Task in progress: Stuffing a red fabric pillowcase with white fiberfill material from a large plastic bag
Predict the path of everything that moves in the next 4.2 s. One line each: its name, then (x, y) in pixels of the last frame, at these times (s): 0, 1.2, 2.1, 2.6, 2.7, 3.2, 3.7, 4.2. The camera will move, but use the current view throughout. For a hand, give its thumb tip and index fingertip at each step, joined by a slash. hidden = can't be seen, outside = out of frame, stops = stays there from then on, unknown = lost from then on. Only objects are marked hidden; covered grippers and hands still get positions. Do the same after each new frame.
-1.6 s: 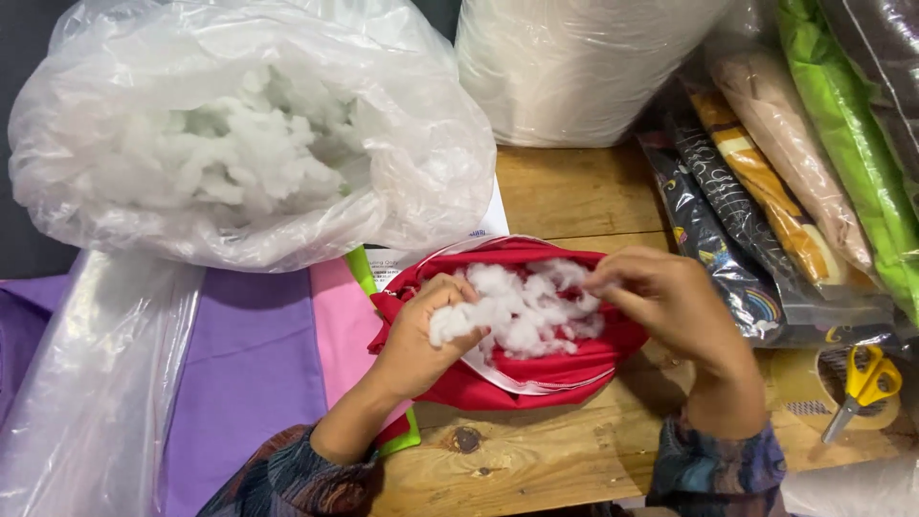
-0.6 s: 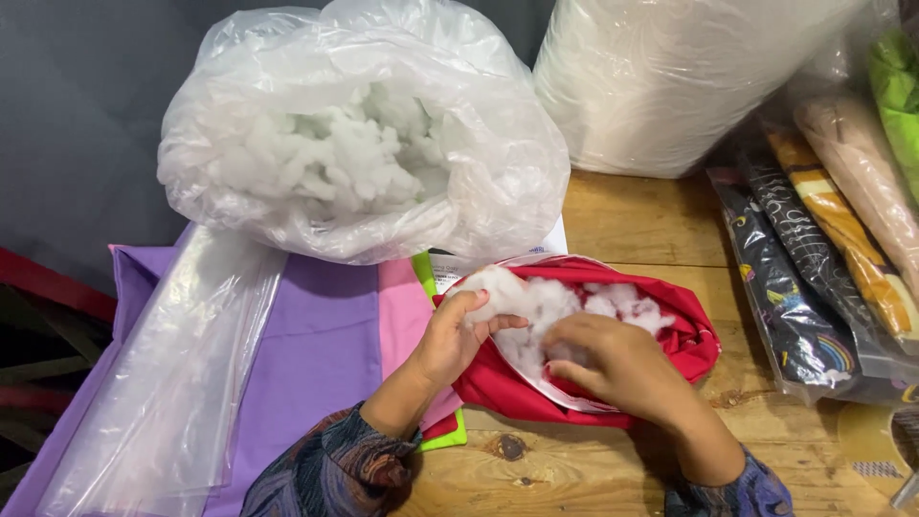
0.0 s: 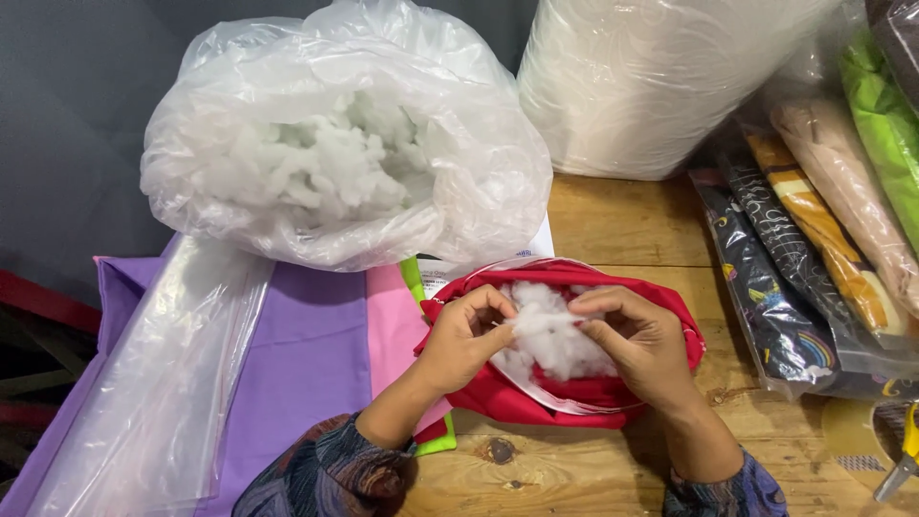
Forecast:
left hand: (516, 333)/(514, 317) (527, 337)/(528, 317) (491, 379)/(512, 328) (492, 342)/(517, 307) (495, 338)/(511, 310) (522, 363)/(522, 338) (362, 221)/(349, 196) (361, 208)/(359, 204)
right hand: (577, 322)/(574, 310) (549, 333)/(543, 328) (563, 393)/(546, 312) (571, 332)/(554, 296) (538, 341)/(523, 303) (564, 324)/(552, 299) (392, 246)/(384, 214) (380, 194)/(375, 184)

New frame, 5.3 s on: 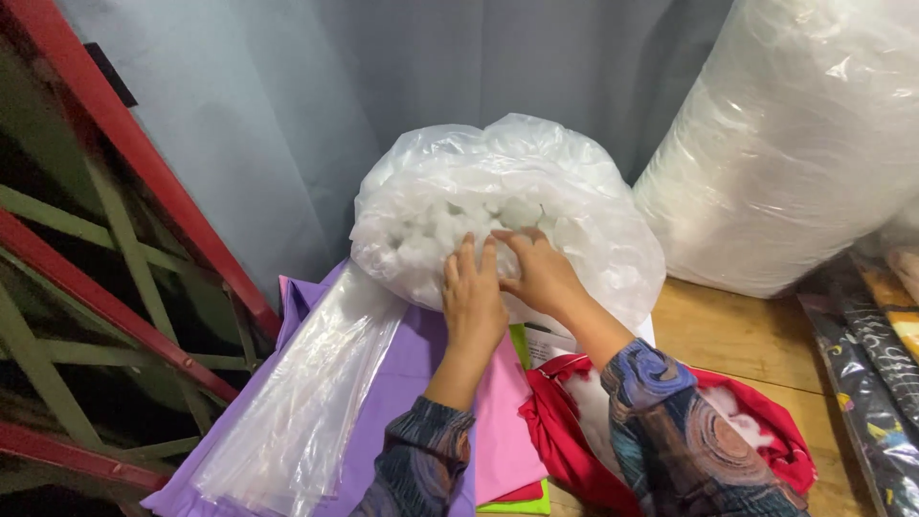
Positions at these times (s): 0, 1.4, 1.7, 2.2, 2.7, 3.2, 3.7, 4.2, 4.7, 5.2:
white fiberfill clump: hidden (492, 266) (517, 259) (552, 279) (609, 392) (603, 386) (600, 392) (561, 371) (594, 381) (589, 388)
left hand: (495, 293)/(490, 242) (487, 236)/(482, 238) (491, 235)/(498, 235) (503, 266)/(518, 260) (610, 380)/(616, 368) (612, 401)/(584, 386) (588, 392)/(568, 375) (556, 374)/(547, 351) (602, 393)/(571, 374) (598, 383)/(565, 380)
right hand: (496, 281)/(495, 234) (495, 293)/(486, 257) (531, 261)/(524, 241) (560, 285)/(561, 253) (605, 423)/(606, 383) (629, 441)/(634, 422) (672, 411)/(676, 400) (789, 398)/(797, 400) (664, 436)/(673, 393) (709, 403)/(715, 395)

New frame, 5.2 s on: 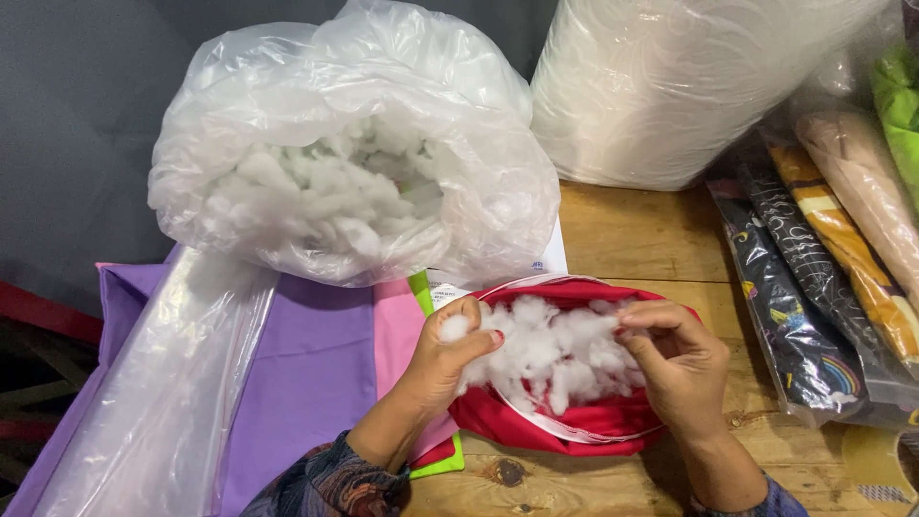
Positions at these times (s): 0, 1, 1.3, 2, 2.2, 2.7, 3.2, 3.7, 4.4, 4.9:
white fiberfill clump: (491, 342) (516, 362) (494, 352) (526, 381) (512, 363) (505, 343) (503, 341) (505, 342) (512, 356) (507, 346)
left hand: (501, 334)/(464, 338) (545, 376)/(534, 368) (519, 346)/(507, 343) (527, 396)/(542, 361) (523, 376)/(538, 350) (508, 362)/(521, 307) (509, 358)/(505, 332) (524, 358)/(511, 338) (519, 387)/(533, 309) (515, 367)/(510, 341)
right hand: (620, 333)/(626, 324) (570, 365)/(564, 363) (703, 301)/(737, 277) (582, 335)/(564, 311) (585, 337)/(562, 295) (571, 356)/(570, 327) (595, 344)/(594, 339) (601, 344)/(610, 337) (548, 398)/(548, 349) (601, 343)/(609, 338)

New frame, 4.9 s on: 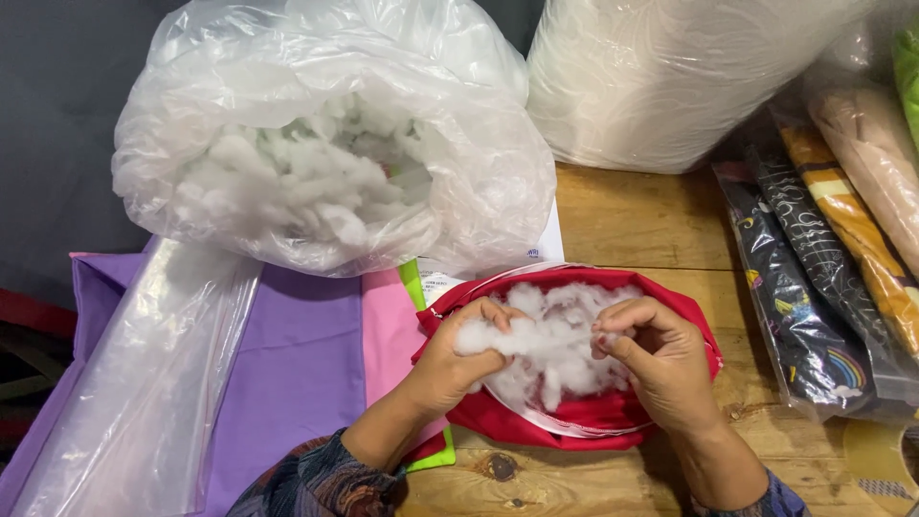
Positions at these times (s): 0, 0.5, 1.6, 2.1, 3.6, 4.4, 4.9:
white fiberfill clump: (500, 340) (512, 345) (506, 360) (480, 332) (490, 335) (492, 336) (498, 333)
left hand: (507, 362)/(502, 335) (505, 370)/(502, 338) (519, 375)/(495, 353) (486, 342)/(482, 306) (513, 341)/(505, 331) (506, 337)/(507, 318) (508, 348)/(498, 332)
right hand: (599, 337)/(608, 332) (577, 356)/(569, 347) (545, 398)/(531, 400) (653, 327)/(661, 310) (547, 376)/(532, 371) (554, 369)/(543, 361) (575, 336)/(580, 329)

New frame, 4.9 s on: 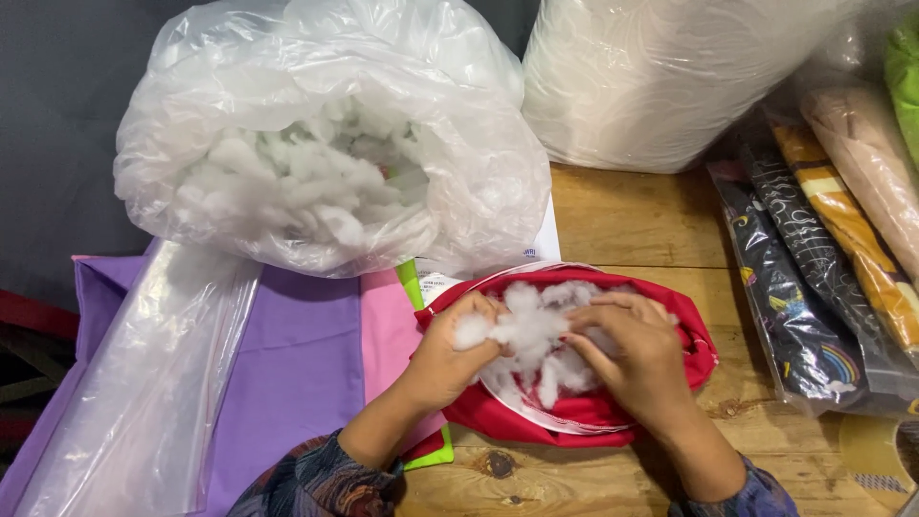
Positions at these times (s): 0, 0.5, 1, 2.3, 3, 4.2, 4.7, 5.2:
white fiberfill clump: (495, 332) (486, 327) (498, 338) (500, 345) (496, 349) (502, 349) (507, 347) (511, 347)
left hand: (505, 347)/(494, 330) (504, 346)/(495, 323) (510, 341)/(508, 332) (518, 360)/(519, 341) (531, 367)/(519, 341) (518, 359)/(529, 330) (513, 378)/(517, 309) (532, 384)/(524, 313)
right hand: (571, 334)/(576, 328) (567, 345)/(558, 312) (573, 347)/(569, 339) (583, 340)/(570, 331) (536, 367)/(528, 345) (578, 377)/(557, 327) (555, 371)/(539, 345) (569, 356)/(571, 350)

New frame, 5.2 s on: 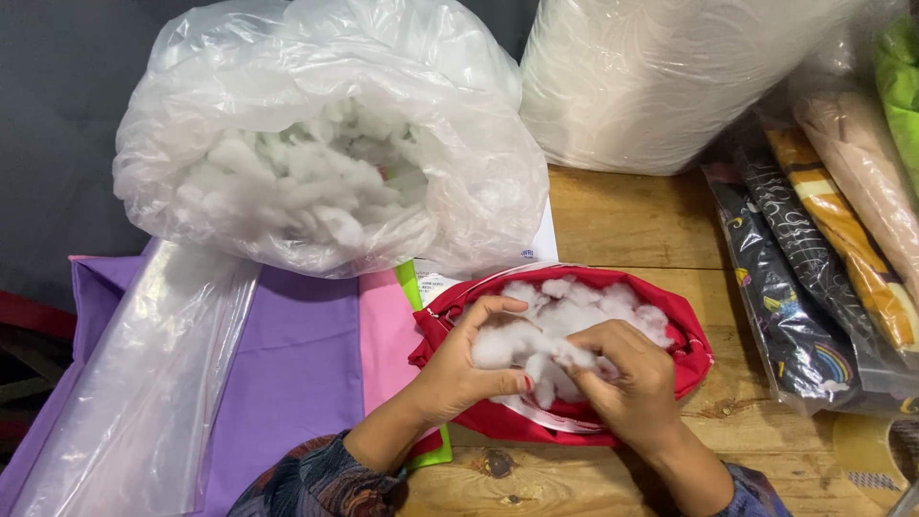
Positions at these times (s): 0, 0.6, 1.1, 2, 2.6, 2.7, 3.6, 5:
white fiberfill clump: (510, 346) (485, 330) (487, 332) (478, 326) (499, 338) (499, 341) (487, 323) (467, 303)
left hand: (531, 383)/(523, 312) (514, 346)/(506, 317) (512, 358)/(511, 317) (502, 341)/(506, 318) (520, 349)/(522, 326) (524, 355)/(521, 339) (485, 336)/(511, 299) (464, 300)/(464, 295)
right hand: (567, 356)/(569, 349) (639, 368)/(624, 352) (589, 378)/(580, 352) (640, 327)/(643, 326) (573, 367)/(583, 324) (543, 387)/(551, 336) (605, 322)/(590, 314) (700, 293)/(713, 265)

